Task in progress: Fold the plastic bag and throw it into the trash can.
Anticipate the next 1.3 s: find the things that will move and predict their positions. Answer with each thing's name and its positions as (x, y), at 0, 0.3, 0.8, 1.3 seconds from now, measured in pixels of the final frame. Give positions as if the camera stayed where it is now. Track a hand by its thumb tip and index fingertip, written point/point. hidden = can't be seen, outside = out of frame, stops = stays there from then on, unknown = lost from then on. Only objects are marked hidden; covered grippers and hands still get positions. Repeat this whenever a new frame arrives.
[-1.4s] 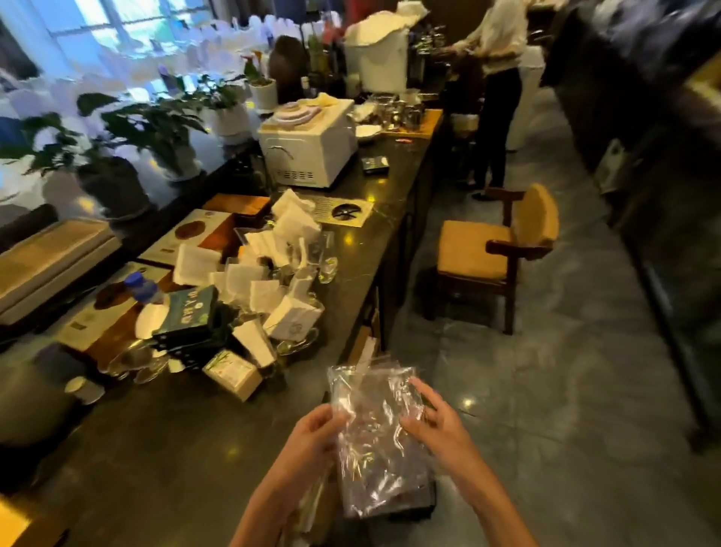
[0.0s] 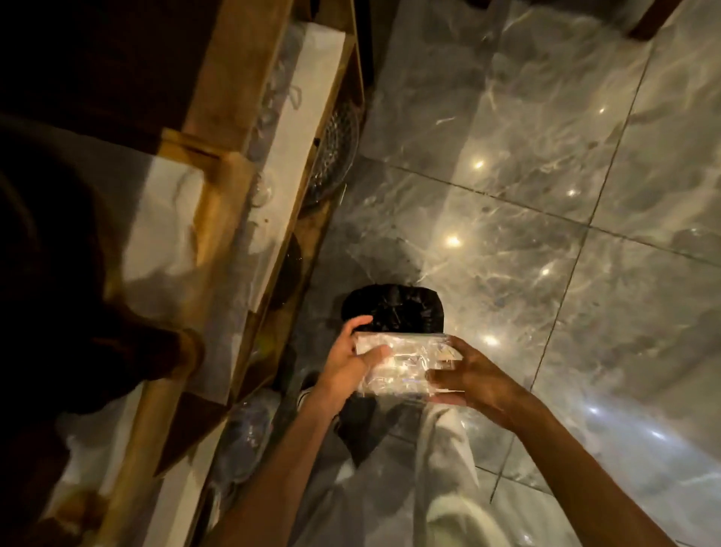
clear plastic bag: (406, 364) (423, 339) (398, 326) (390, 329)
left hand: (388, 351)/(376, 324) (383, 332)/(359, 304) (375, 324)/(375, 305) (359, 325)/(348, 301)
right hand: (429, 384)/(429, 344) (435, 352)/(449, 325) (385, 341)/(409, 311) (377, 350)/(385, 315)

